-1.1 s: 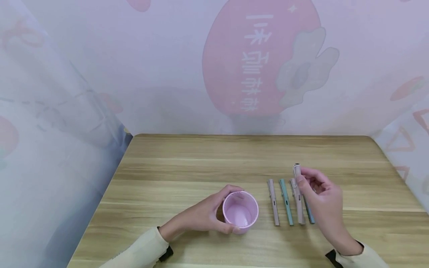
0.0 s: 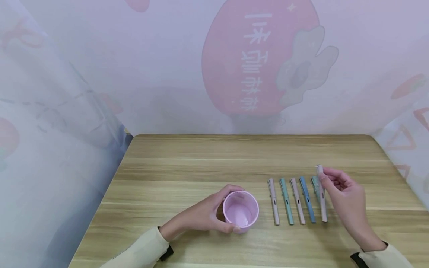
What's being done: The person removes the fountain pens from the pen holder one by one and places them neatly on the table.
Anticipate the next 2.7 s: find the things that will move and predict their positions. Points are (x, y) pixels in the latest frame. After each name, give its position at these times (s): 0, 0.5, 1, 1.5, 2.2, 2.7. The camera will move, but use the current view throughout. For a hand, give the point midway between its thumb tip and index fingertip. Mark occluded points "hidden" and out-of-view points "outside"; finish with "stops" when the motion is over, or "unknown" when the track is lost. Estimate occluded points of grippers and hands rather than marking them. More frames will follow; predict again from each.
pale pink fountain pen: (322, 194) (326, 194) (331, 196) (333, 197) (333, 199) (332, 200)
right hand: (311, 173) (315, 174) (318, 176) (319, 177) (319, 179) (316, 180)

